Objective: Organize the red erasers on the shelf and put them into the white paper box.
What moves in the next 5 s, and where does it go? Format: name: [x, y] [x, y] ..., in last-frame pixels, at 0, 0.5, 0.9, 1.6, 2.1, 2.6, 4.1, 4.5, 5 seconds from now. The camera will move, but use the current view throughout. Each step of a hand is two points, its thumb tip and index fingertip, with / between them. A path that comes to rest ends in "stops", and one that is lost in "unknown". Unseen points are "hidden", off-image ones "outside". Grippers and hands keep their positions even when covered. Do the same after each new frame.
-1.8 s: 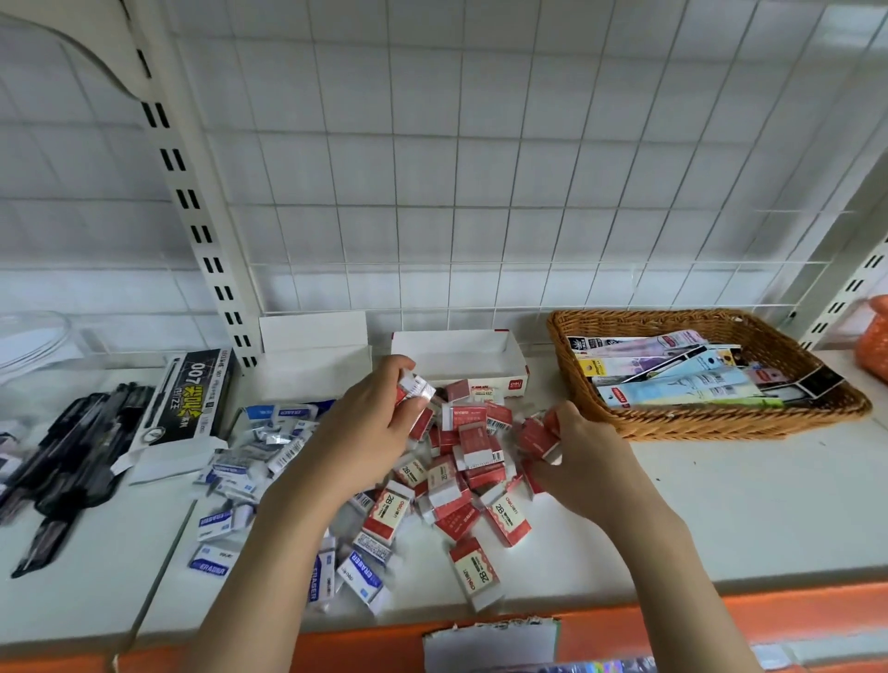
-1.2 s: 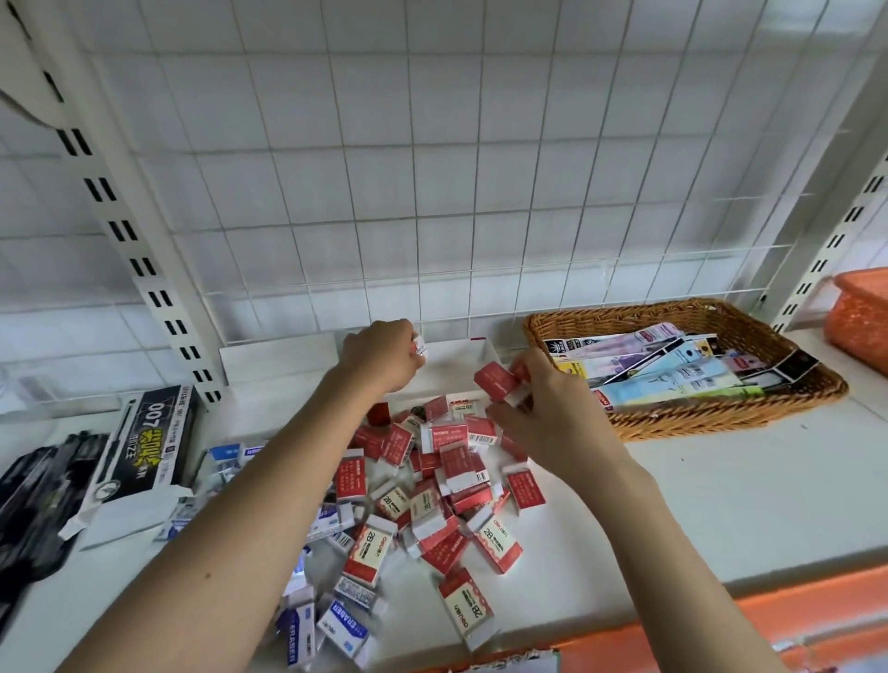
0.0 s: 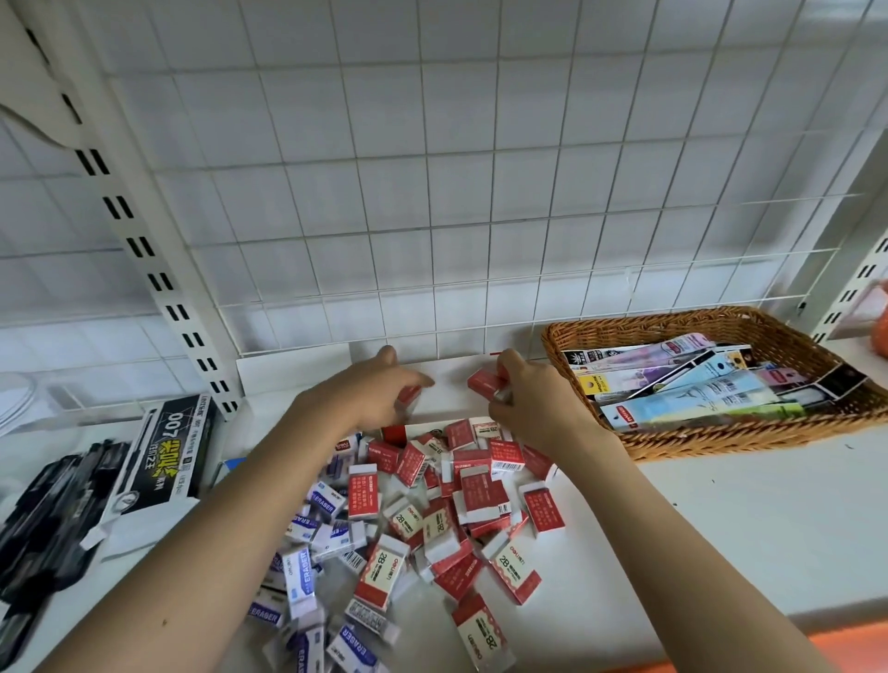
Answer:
first bunch of red erasers: [407, 397] [411, 389] [406, 388] [406, 389] [407, 390] [397, 384] [383, 390] stops
second bunch of red erasers: [488, 384] [489, 384] [489, 384] [488, 384] [487, 384] [488, 383] [430, 388] stops
left hand: [405, 408]/[436, 372] [427, 407]/[427, 371] [412, 405]/[424, 371] [415, 393]/[411, 381] [399, 390]/[413, 361] [407, 408]/[405, 379] [399, 402]/[388, 393] [399, 409]/[390, 407] [394, 410]/[392, 410]
right hand: [492, 396]/[497, 370] [494, 397]/[499, 369] [494, 395]/[500, 368] [495, 395]/[500, 368] [495, 393]/[499, 367] [496, 394]/[501, 368] [419, 408]/[448, 370] [423, 407]/[439, 386] [430, 391]/[426, 381]

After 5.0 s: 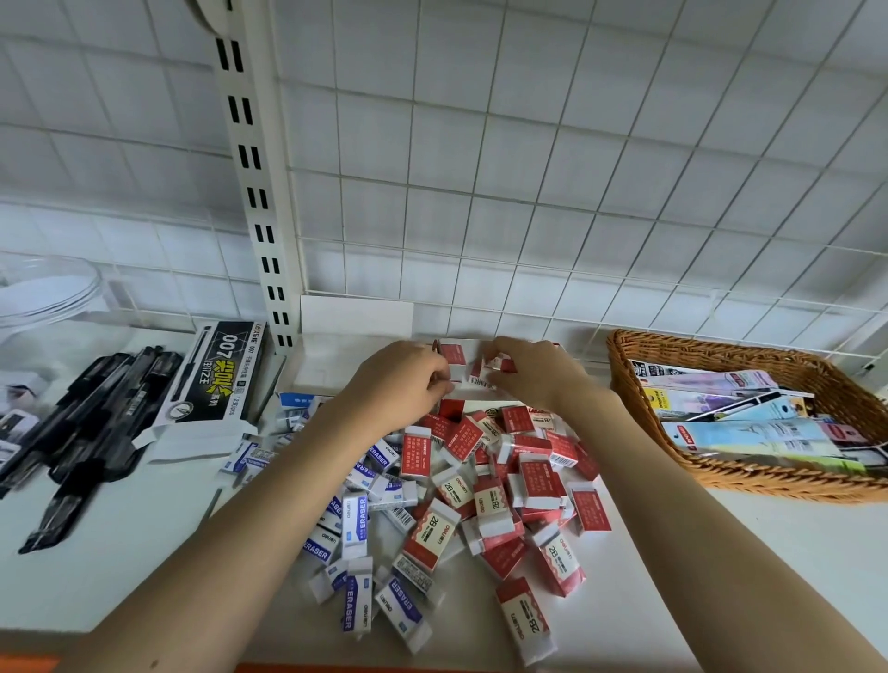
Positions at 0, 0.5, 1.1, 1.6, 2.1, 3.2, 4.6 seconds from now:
second bunch of red erasers: [491, 365] [488, 365] [481, 365] [483, 361] [477, 359] [470, 352] [476, 364]
left hand: [454, 380]/[448, 380] [446, 395]/[455, 381] [443, 397]/[454, 385] [444, 405]/[453, 385] [435, 396]/[452, 372] [433, 398]/[452, 384] [489, 443]/[495, 414]
right hand: [488, 370]/[483, 359] [488, 378]/[492, 362] [467, 378]/[461, 349] [485, 376]/[478, 345] [459, 369]/[472, 353] [485, 372]/[481, 349] [560, 430]/[571, 430]

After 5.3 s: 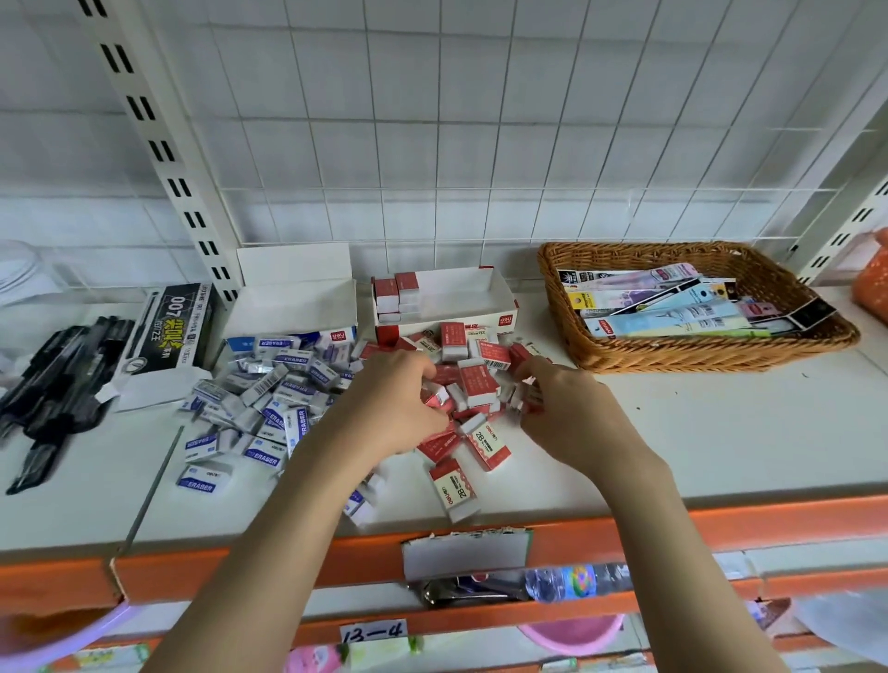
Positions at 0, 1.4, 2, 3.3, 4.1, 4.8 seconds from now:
third bunch of red erasers: [436, 398] [424, 359] [378, 300] [381, 302] [381, 293] [423, 289]
fourth bunch of red erasers: [527, 395] [507, 375] [443, 289] [431, 286] stops
left hand: [441, 410]/[442, 377] [443, 381]/[443, 340] [393, 307]/[390, 279] [394, 310]/[390, 282] [389, 305]/[372, 278] [417, 299]/[405, 274]
right hand: [522, 395]/[513, 357] [501, 393]/[512, 394] [443, 296]/[460, 301] [432, 266]/[434, 276] [445, 297]/[446, 307] [473, 296]/[465, 297]

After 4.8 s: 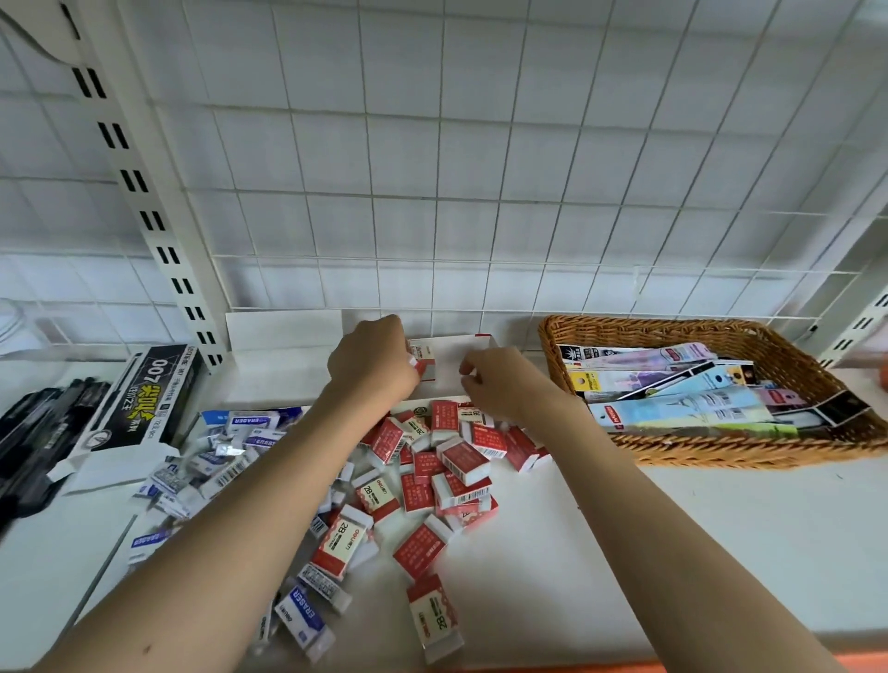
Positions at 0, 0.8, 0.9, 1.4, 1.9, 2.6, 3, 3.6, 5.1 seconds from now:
third bunch of red erasers: [415, 362] [407, 372] [407, 373] [402, 379] [390, 393] [384, 369] hidden hidden [372, 391]
left hand: [408, 373]/[398, 345] [388, 377]/[385, 355] [387, 378]/[381, 360] [407, 383]/[392, 382] [411, 385]/[389, 382] [410, 378]/[395, 386] [386, 385]/[378, 352] [382, 387]/[388, 383] [365, 509]/[366, 442]
right hand: [468, 370]/[461, 369] [469, 368]/[468, 387] [469, 368]/[469, 387] [469, 374]/[466, 383] [469, 395]/[465, 393] [468, 396]/[467, 401] [470, 400]/[467, 400] [437, 374]/[417, 385] [464, 494]/[464, 454]

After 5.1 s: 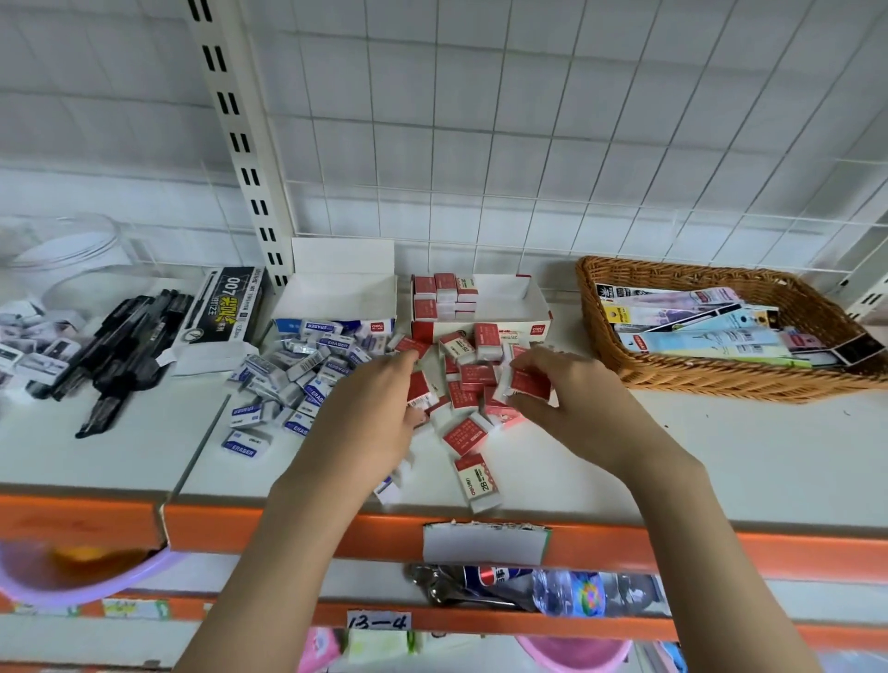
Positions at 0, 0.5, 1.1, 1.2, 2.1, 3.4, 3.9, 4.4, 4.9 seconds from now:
fifth bunch of red erasers: [419, 389] [441, 384] [431, 378] [432, 375] [427, 290] hidden hidden hidden [454, 276]
sixth bunch of red erasers: [524, 382] [513, 389] [534, 359] [536, 342] [484, 284] stops
left hand: [424, 396]/[425, 344] [424, 396]/[462, 375] [424, 394]/[441, 377] [427, 397]/[441, 378] [450, 297]/[425, 292] [466, 311]/[460, 295] [461, 301]/[453, 293] [460, 315]/[439, 293] [472, 305]/[442, 293]
right hand: [507, 391]/[507, 361] [491, 402]/[493, 364] [509, 377]/[513, 360] [511, 357]/[523, 348] [484, 298]/[497, 297] [533, 320]/[516, 328] [531, 319]/[510, 323] stops

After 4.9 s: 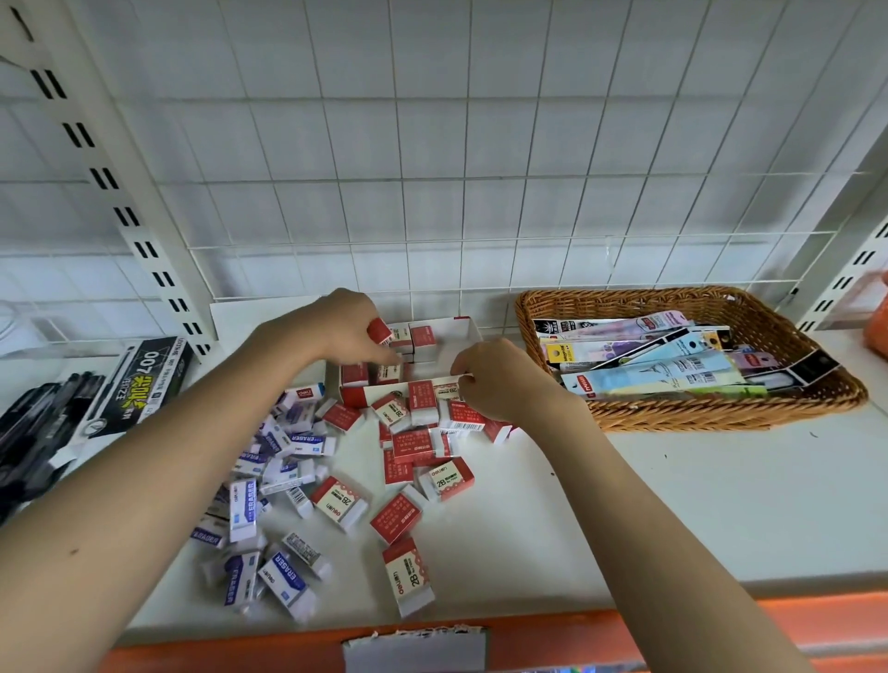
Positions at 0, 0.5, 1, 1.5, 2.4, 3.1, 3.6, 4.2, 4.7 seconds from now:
fifth bunch of red erasers: [379, 332] [407, 356] [412, 354] [396, 346] [365, 329] hidden hidden [384, 360] [370, 355]
left hand: [404, 360]/[367, 351] [410, 376]/[398, 372] [407, 364]/[394, 362] [397, 357]/[396, 355] [399, 337]/[368, 327] [406, 322]/[383, 333] [419, 350]/[395, 351] [405, 374]/[395, 343] [398, 364]/[381, 351]
right hand: [466, 371]/[448, 367] [466, 369]/[453, 375] [467, 367]/[450, 367] [466, 368]/[451, 369] [469, 350]/[444, 336] [433, 339]/[434, 336] [439, 347]/[436, 343] [443, 349]/[442, 362] [412, 357]/[387, 348]

